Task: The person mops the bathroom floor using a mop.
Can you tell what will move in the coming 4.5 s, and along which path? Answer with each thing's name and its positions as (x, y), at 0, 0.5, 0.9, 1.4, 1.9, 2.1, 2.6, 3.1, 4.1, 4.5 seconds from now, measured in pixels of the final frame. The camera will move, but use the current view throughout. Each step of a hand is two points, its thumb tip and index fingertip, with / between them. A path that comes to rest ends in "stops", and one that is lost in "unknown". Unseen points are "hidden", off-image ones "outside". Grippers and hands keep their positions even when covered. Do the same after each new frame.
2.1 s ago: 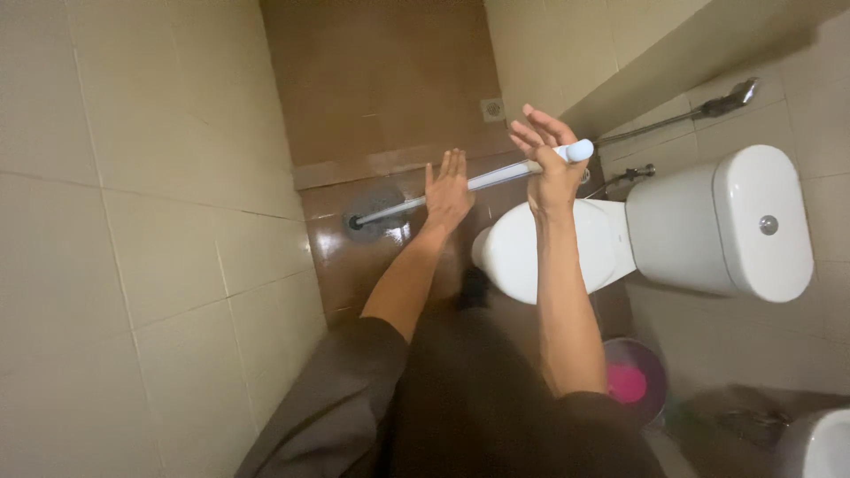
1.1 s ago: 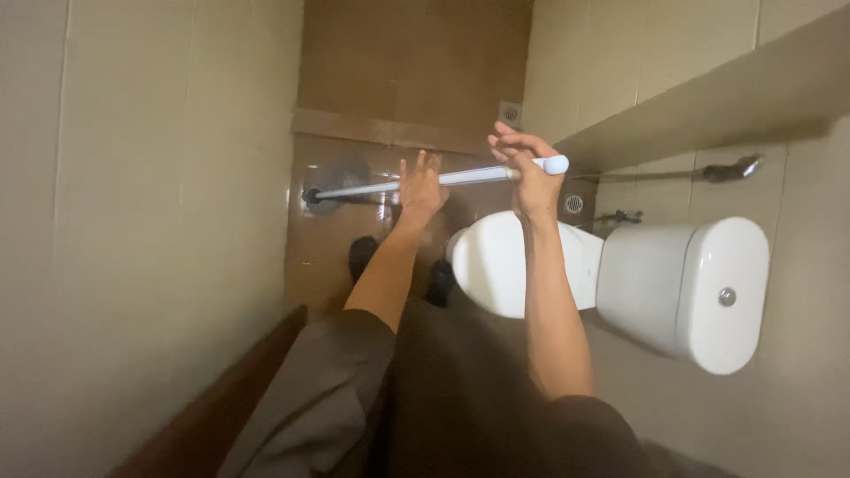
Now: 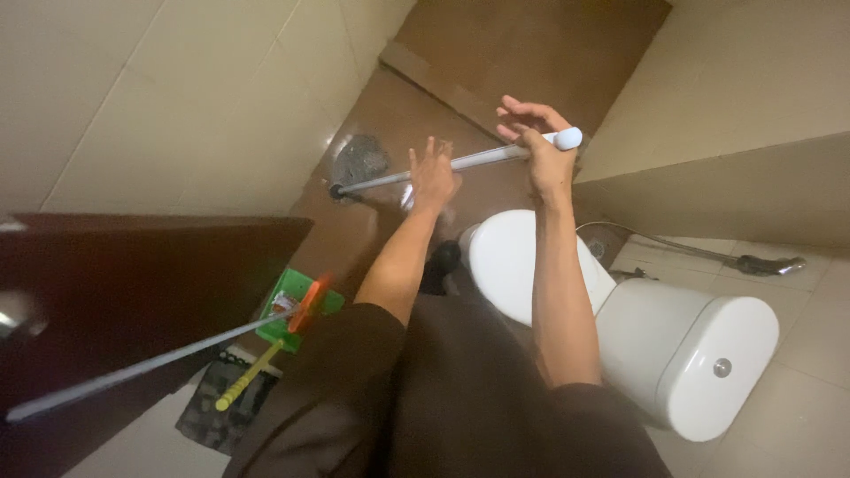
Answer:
mop with pale blue handle and grey head: (456, 163) (410, 182) (399, 195) (413, 198) (467, 210) (487, 213) (482, 200) (467, 197) (460, 209) (484, 229)
left hand: (453, 178)/(447, 142) (416, 195)/(409, 158) (407, 205)/(411, 171) (407, 198)/(416, 168) (462, 210)/(469, 177) (478, 215)/(487, 179) (475, 209)/(479, 167) (461, 204)/(465, 175) (454, 217)/(461, 178) (486, 236)/(494, 200)
right hand: (523, 137)/(514, 109) (464, 160)/(456, 130) (432, 187)/(434, 134) (463, 195)/(454, 194) (534, 213)/(526, 213) (561, 215)/(550, 217) (548, 189)/(537, 190) (537, 174)/(531, 174) (527, 210)/(529, 187) (561, 245)/(557, 237)

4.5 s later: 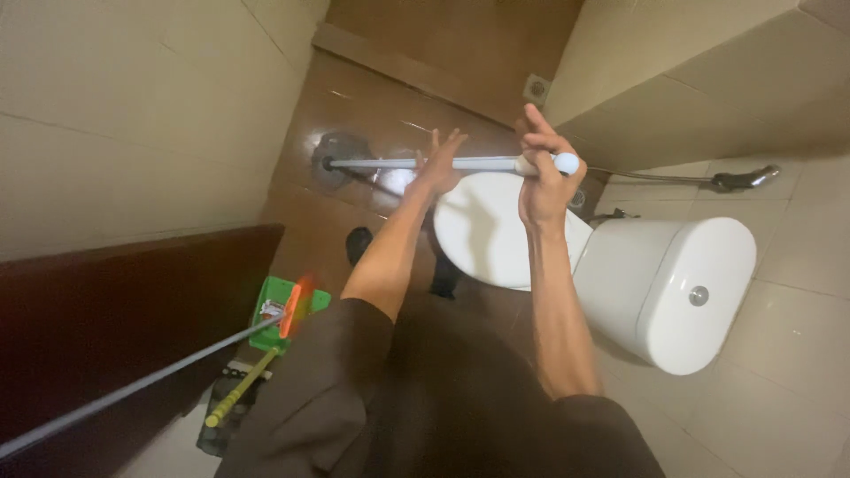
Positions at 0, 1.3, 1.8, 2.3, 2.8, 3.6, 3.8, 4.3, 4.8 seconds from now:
mop with pale blue handle and grey head: (457, 163) (496, 174) (462, 183) (443, 184) (460, 186) (580, 182) (580, 184) (533, 193) (471, 204)
left hand: (463, 176)/(464, 136) (493, 184)/(503, 159) (459, 193)/(466, 169) (440, 199)/(448, 169) (453, 196)/(464, 169) (557, 192)/(577, 160) (558, 192)/(574, 161) (517, 199)/(527, 167) (467, 208)/(468, 182)
right hand: (534, 153)/(527, 145) (579, 159)/(574, 161) (537, 168)/(532, 155) (516, 156)/(514, 148) (533, 174)/(536, 152) (697, 160)/(697, 149) (689, 162)/(686, 155) (623, 173)/(616, 169) (544, 181)/(538, 179)

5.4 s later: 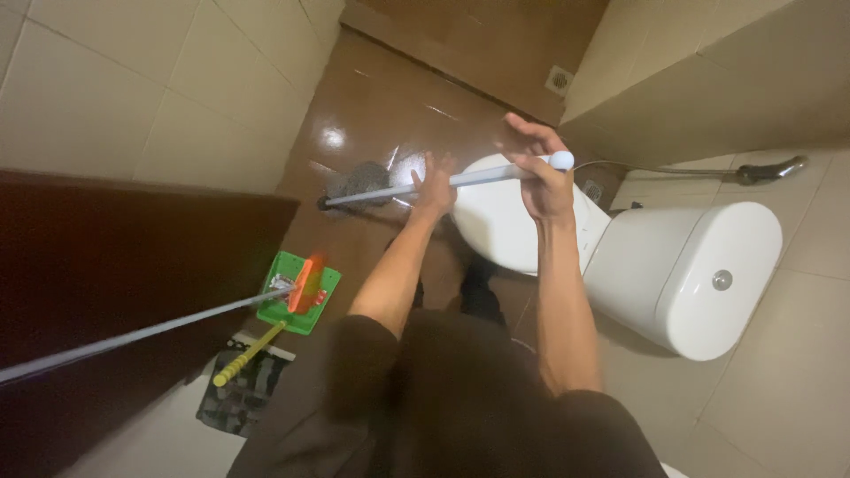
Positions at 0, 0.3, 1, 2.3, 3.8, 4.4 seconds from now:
mop with pale blue handle and grey head: (454, 181) (475, 177) (543, 158) (451, 169) (426, 182) (426, 192)
left hand: (449, 189)/(455, 158) (464, 184)/(479, 155) (530, 167)/(544, 125) (452, 174)/(454, 143) (432, 186)/(426, 161) (439, 191)/(429, 169)
right hand: (523, 162)/(523, 133) (554, 162)/(542, 149) (653, 126)/(638, 119) (503, 122)/(491, 113) (462, 134)/(449, 126) (455, 143)/(428, 129)

